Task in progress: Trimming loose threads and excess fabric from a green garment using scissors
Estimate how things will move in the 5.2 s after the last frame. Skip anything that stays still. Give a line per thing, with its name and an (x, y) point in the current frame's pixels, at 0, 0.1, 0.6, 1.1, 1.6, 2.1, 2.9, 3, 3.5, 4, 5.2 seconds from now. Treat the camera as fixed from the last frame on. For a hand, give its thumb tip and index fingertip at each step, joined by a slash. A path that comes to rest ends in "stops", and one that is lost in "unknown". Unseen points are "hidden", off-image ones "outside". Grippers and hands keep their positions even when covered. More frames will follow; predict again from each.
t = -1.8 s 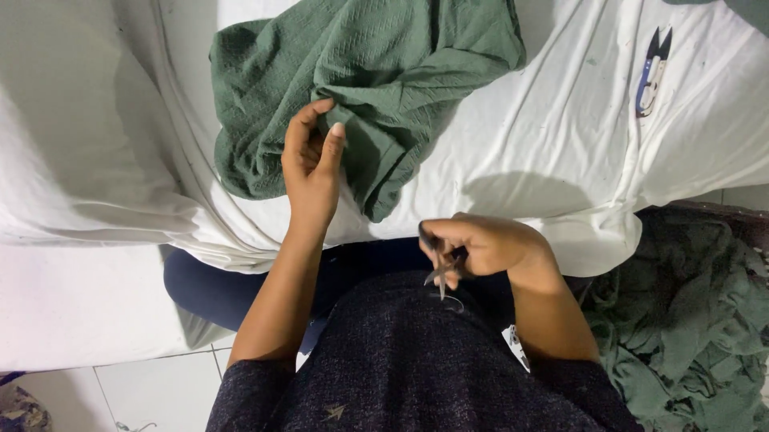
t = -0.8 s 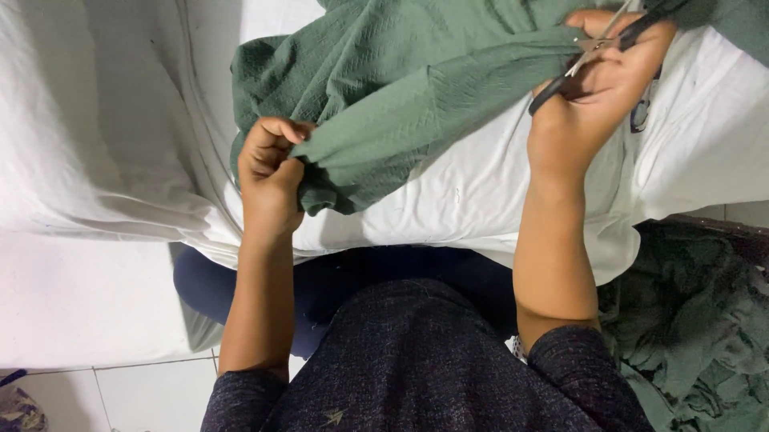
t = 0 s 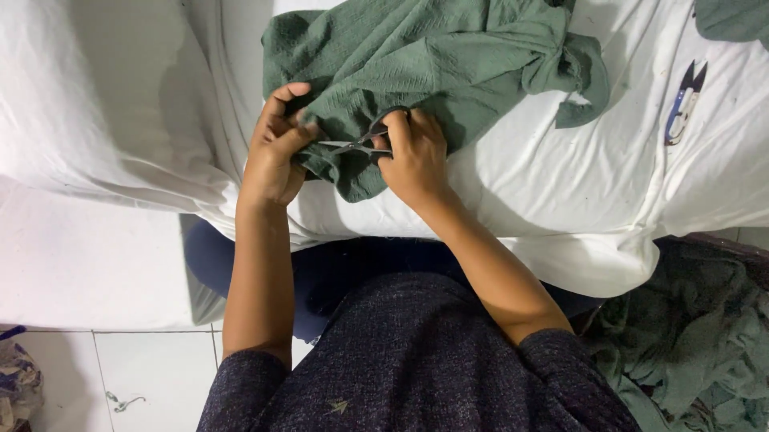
green crinkled shirt: (421, 78) (418, 76) (413, 83) (408, 73) (429, 41) (405, 49) (442, 72) (437, 50) (388, 51) (400, 71) (379, 67)
black-handled scissors: (361, 144) (376, 135) (472, 183) (533, 105) (629, 75) (646, 146) (744, 92) outside (532, 55) (537, 170) (477, 99)
left hand: (313, 128)/(304, 89) (310, 135)/(300, 92) (289, 122)/(281, 87) (370, 182)/(341, 110) (340, 81)/(343, 50) (280, 73)/(264, 42) (219, 82)/(213, 122) (230, 44)/(203, 85) (243, 73)/(228, 52) (295, 135)/(300, 129) (398, 128)/(391, 91)
right hand: (377, 136)/(388, 129) (381, 136)/(398, 122) (462, 193)/(473, 176) (506, 114)/(544, 97) (585, 76)/(636, 60) (593, 125)/(640, 124) (705, 67)/(759, 52) outside (503, 74)/(550, 54) (515, 182)/(538, 163) (450, 116)/(491, 110)

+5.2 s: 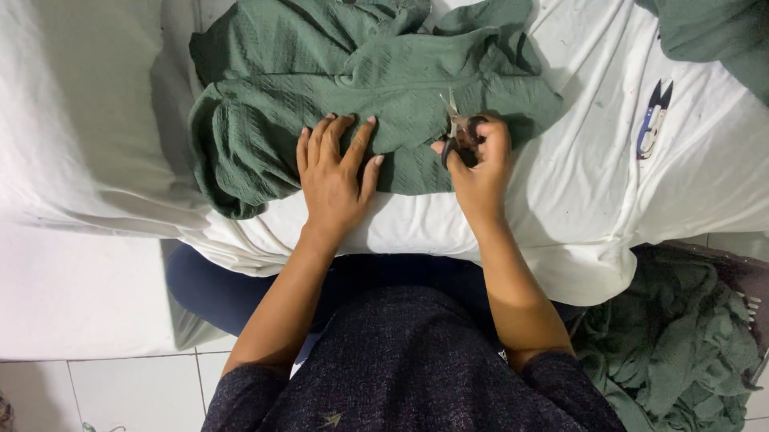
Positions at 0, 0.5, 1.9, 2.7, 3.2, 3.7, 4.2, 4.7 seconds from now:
green crinkled shirt: (361, 96) (365, 95) (366, 91) (359, 88) (367, 91) (375, 101) (355, 77) (360, 58)
black-handled scissors: (457, 125) (496, 134) (451, 120) (361, 148) (447, 104) (529, 137) (546, 72) (510, 57)
left hand: (381, 155)/(373, 119) (379, 122)/(367, 134) (362, 93)/(367, 89) (351, 110)/(341, 95) (338, 105)/(331, 92) (324, 100)/(313, 82) (219, 16)/outside (323, 118)/(276, 33)
right hand: (431, 141)/(470, 136) (466, 142)/(485, 137) (439, 126)/(470, 119) (379, 131)/(372, 133) (433, 96)/(459, 97) (507, 123)/(536, 132) (515, 79)/(557, 66) (487, 59)/(518, 45)

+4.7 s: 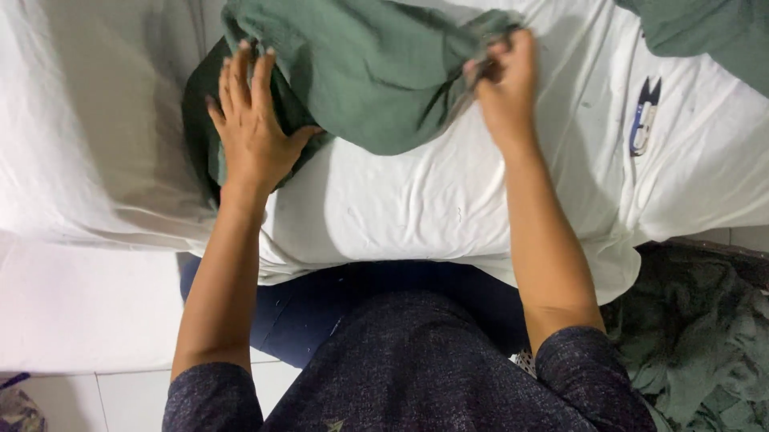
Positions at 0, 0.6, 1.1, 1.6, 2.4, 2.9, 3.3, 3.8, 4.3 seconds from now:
green crinkled shirt: (348, 72) (384, 56) (366, 54) (379, 62) (391, 59) (375, 69) (363, 90) (375, 78) (348, 48)
black-handled scissors: (490, 60) outside (516, 28) (537, 22) (576, 11) (424, 121) (524, 98) (451, 129) hidden
left hand: (317, 129)/(269, 54) (245, 94)/(224, 64) (258, 104)/(255, 70) unknown
right hand: (469, 64)/(497, 49) outside (495, 35)/(519, 22) outside (564, 38)/(600, 7) (417, 140)/(442, 99) (463, 144)/(523, 74) (454, 138)/(473, 115) unknown

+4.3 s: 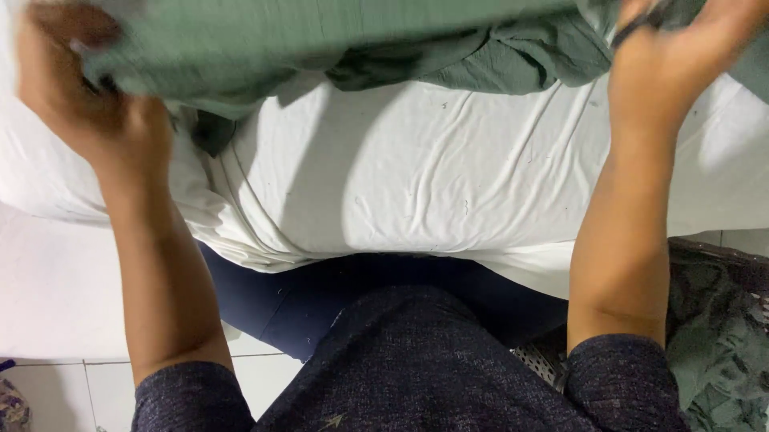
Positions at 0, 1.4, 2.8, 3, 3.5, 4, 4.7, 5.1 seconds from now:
green crinkled shirt: (361, 36) (379, 98) (369, 107) (373, 108) (375, 106) (378, 106) (387, 96) (381, 104)
black-handled scissors: hidden (491, 143) (421, 117) (473, 113) (432, 189) (514, 137) (498, 70) (518, 163)
left hand: (129, 89)/(118, 54) (366, 169)/(373, 169) (397, 244)/(392, 237) (378, 222)/(374, 213) (358, 147)/(347, 140) (320, 140)/(306, 124) (338, 117)/(323, 87) (310, 172)/(306, 171)

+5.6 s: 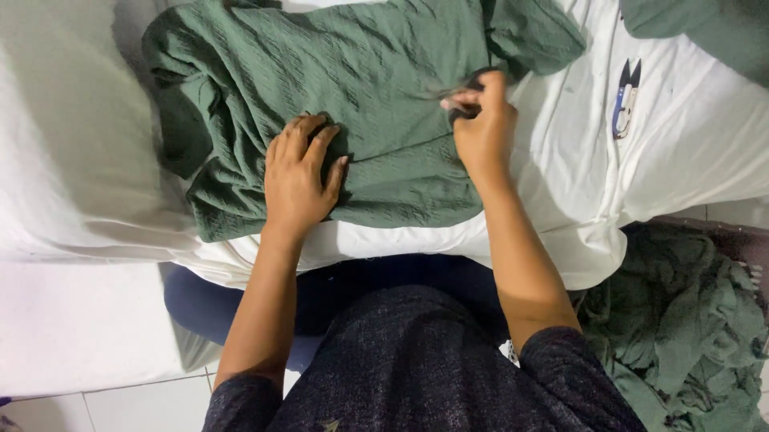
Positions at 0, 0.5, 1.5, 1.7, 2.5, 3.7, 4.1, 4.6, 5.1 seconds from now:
green crinkled shirt: (342, 114) (341, 109) (348, 110) (350, 116) (351, 118) (328, 47) (358, 110) (354, 100) (354, 100)
black-handled scissors: (461, 94) (484, 136) (467, 56) (448, 52) (507, 132) (727, 12) (561, 167) (482, 139) (332, 116)
left hand: (344, 157)/(334, 129) (374, 155)/(369, 117) (382, 153)/(384, 135) (360, 118)/(357, 91) (268, 120)/(240, 86) outside/(7, 80) (214, 215)/(203, 208) (302, 182)/(285, 162) (285, 166)/(281, 171)
right hand: (464, 113)/(473, 87) (447, 152)/(474, 131) (464, 72)/(490, 52) (462, 73)/(476, 45) (480, 131)/(506, 123) (698, 19)/(711, 25) (531, 164)/(567, 152) (457, 141)/(485, 126) (329, 126)/(337, 105)

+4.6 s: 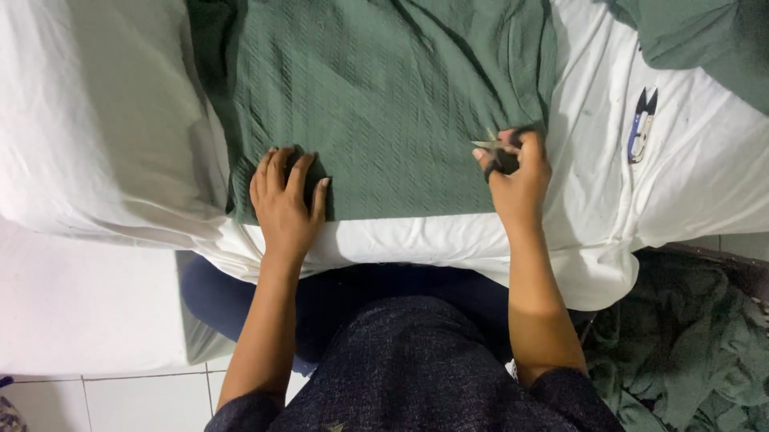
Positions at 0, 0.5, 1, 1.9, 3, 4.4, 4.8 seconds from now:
black-handled scissors: (499, 148) (358, 115) (384, 110) (467, 132) (433, 182) (560, 105) (549, 102)
left hand: (322, 176)/(309, 156) (308, 159)/(304, 165) (305, 39)/(299, 21) (363, 220)/(349, 218) (382, 222)/(371, 223) (245, 129)/(232, 119) (249, 121)/(203, 87)
right hand: (474, 148)/(502, 136) (353, 125)/(363, 105) (363, 118)/(384, 103) (445, 144)/(470, 129) (439, 180)/(449, 169) (533, 112)/(561, 105) (520, 102)/(550, 100)

